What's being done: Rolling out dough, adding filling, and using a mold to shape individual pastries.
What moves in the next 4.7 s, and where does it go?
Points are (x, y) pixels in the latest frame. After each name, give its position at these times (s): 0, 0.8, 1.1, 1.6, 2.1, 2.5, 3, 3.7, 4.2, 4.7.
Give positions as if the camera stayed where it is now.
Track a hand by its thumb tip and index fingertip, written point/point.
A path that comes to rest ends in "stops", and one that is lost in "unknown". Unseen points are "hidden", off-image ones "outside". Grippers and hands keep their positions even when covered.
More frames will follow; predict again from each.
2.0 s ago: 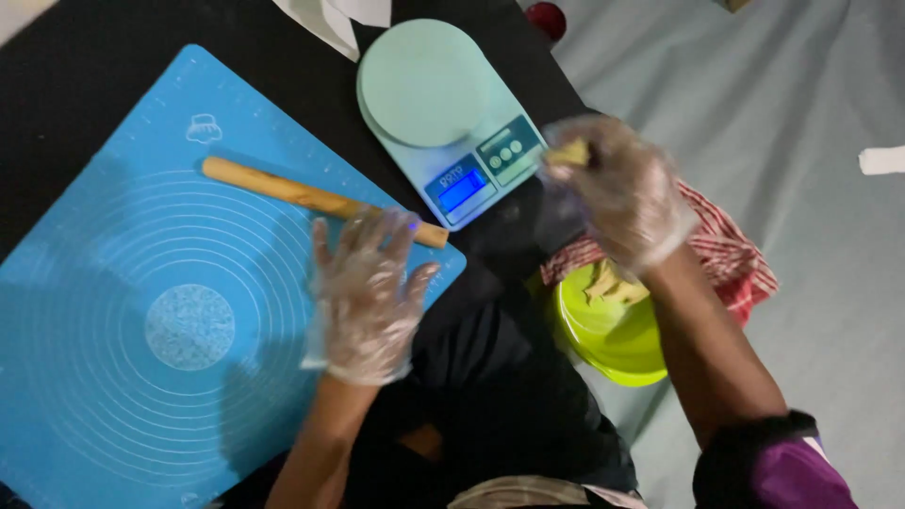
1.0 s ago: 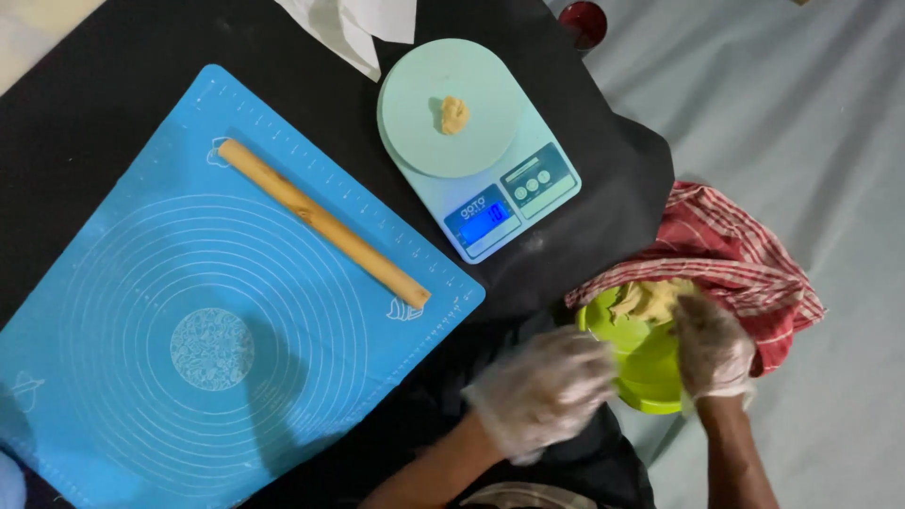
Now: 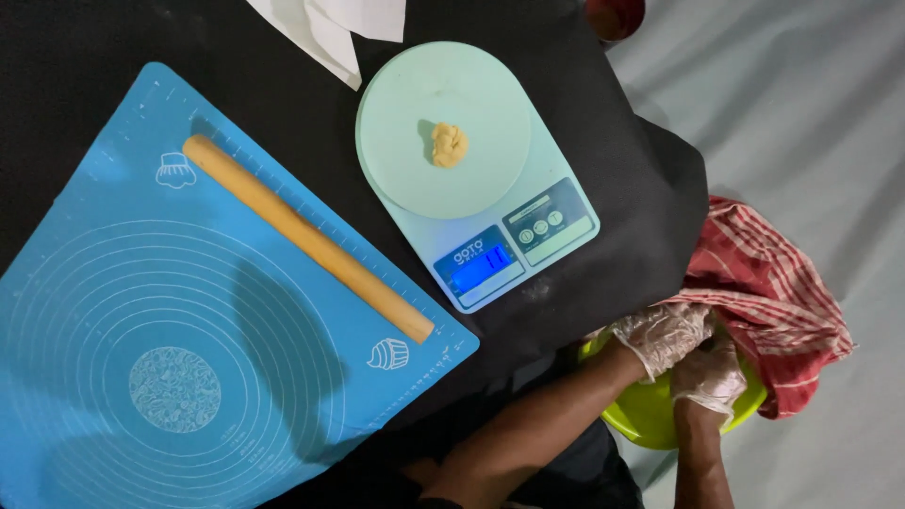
left hand: (703, 329)/(702, 315) (696, 322)/(686, 315) (698, 338)/(711, 304) (706, 304)/(718, 279) (692, 305)/(688, 283) (695, 290)/(677, 290) (689, 301)/(673, 312) (690, 314)/(680, 288) (678, 301)/(681, 300) (686, 283)/(688, 275)
right hand: (694, 329)/(697, 330) (695, 363)/(697, 378) (766, 378)/(759, 358) (502, 123)/(499, 114) (830, 264)/(853, 251) (686, 335)/(705, 338) (684, 313)/(687, 345) (677, 343)/(676, 358) (770, 381)/(762, 358) (511, 113)/(517, 99)

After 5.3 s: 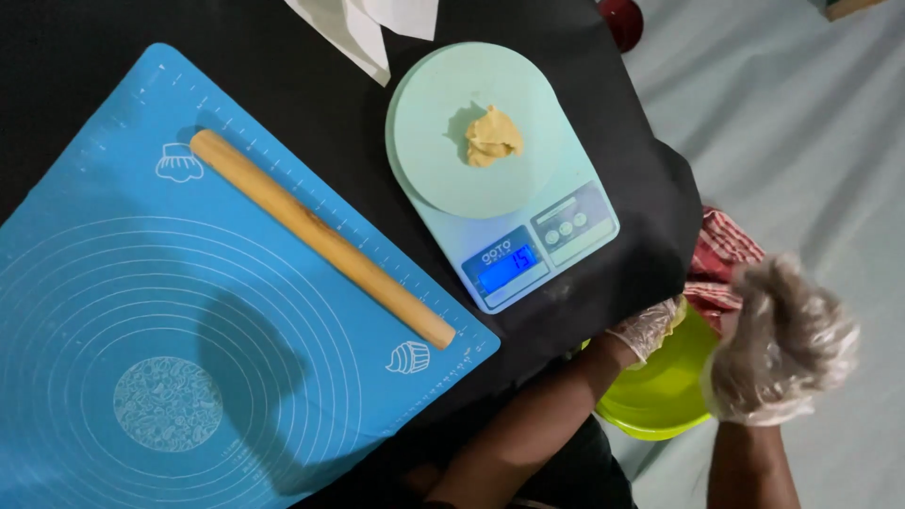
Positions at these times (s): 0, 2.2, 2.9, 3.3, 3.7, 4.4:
red checked cloth: (723, 262) (698, 328) (680, 318) stops
lump of yellow dough: (492, 137) (492, 137) (492, 137) (492, 137) (522, 145) (176, 420)
left hand: (658, 293)/(649, 284) (591, 341)/(596, 338) outside outside (147, 491)/(136, 487) (180, 443)/(122, 385)
right hand: (763, 273)/(760, 269) (730, 442)/(723, 429) (663, 448)/(670, 428) (697, 414)/(708, 379) (525, 175)/(530, 119) (209, 398)/(181, 375)

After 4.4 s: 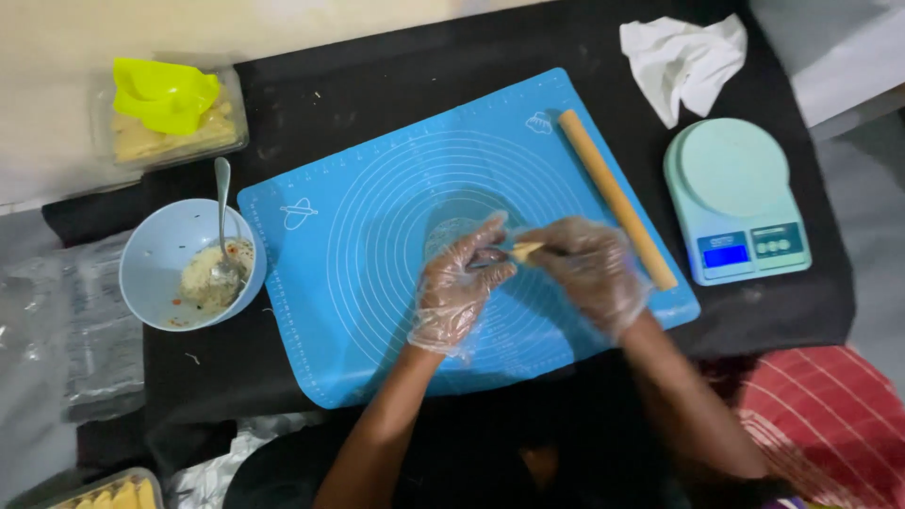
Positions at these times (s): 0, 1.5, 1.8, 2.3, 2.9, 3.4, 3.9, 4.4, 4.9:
lump of yellow dough: (525, 250) (497, 252) (478, 262) (489, 262) (506, 263) (501, 250) (513, 258) (505, 259) (508, 252)
left hand: (518, 266)/(499, 221) (453, 276)/(453, 260) (472, 286)/(460, 269) (484, 270)/(474, 237) (518, 274)/(503, 257) (498, 269)/(496, 283) (528, 278)/(498, 238) (496, 263)/(486, 253) (508, 268)/(497, 269)
right hand: (525, 255)/(526, 231) (491, 282)/(470, 237) (475, 279)/(476, 278) (484, 265)/(478, 261) (506, 257)/(509, 251) (496, 284)/(488, 236) (497, 290)/(478, 266) (472, 289)/(477, 261) (483, 295)/(483, 242)

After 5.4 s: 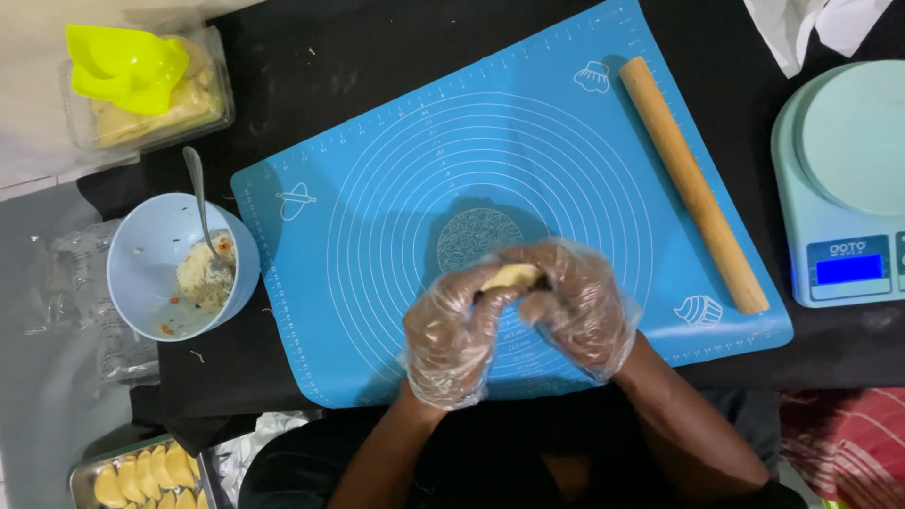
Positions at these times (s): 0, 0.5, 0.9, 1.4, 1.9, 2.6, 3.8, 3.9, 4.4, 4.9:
left hand: (528, 288)/(507, 266) (547, 300)/(521, 269) (508, 286)/(494, 280) (508, 290)/(491, 264) (525, 292)/(506, 266) (508, 295)/(502, 279) (519, 294)/(501, 275) (495, 288)/(489, 282) (497, 284)/(493, 278) (512, 291)/(500, 276)
right hand: (491, 310)/(497, 253) (492, 313)/(500, 254) (489, 296)/(499, 252) (489, 325)/(492, 257) (518, 286)/(505, 277) (492, 319)/(488, 244) (500, 315)/(493, 254) (496, 321)/(489, 249) (492, 312)/(501, 262) (497, 312)/(495, 259)

